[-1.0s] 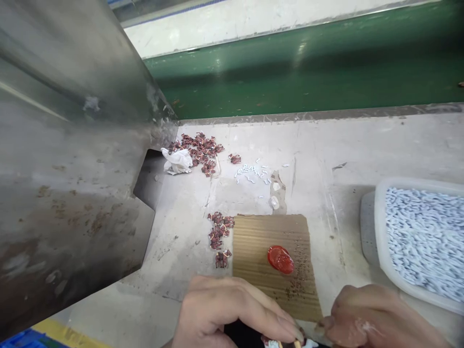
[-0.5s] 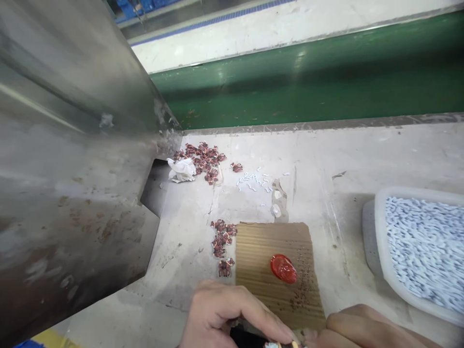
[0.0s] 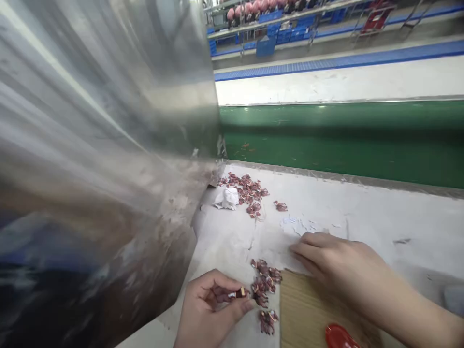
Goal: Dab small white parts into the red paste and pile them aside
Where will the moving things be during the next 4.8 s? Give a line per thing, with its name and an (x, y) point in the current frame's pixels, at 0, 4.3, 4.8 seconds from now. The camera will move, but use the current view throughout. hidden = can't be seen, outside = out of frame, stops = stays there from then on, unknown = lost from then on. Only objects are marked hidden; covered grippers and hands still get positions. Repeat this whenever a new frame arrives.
small reddish-brown component: (240, 293) hidden outside

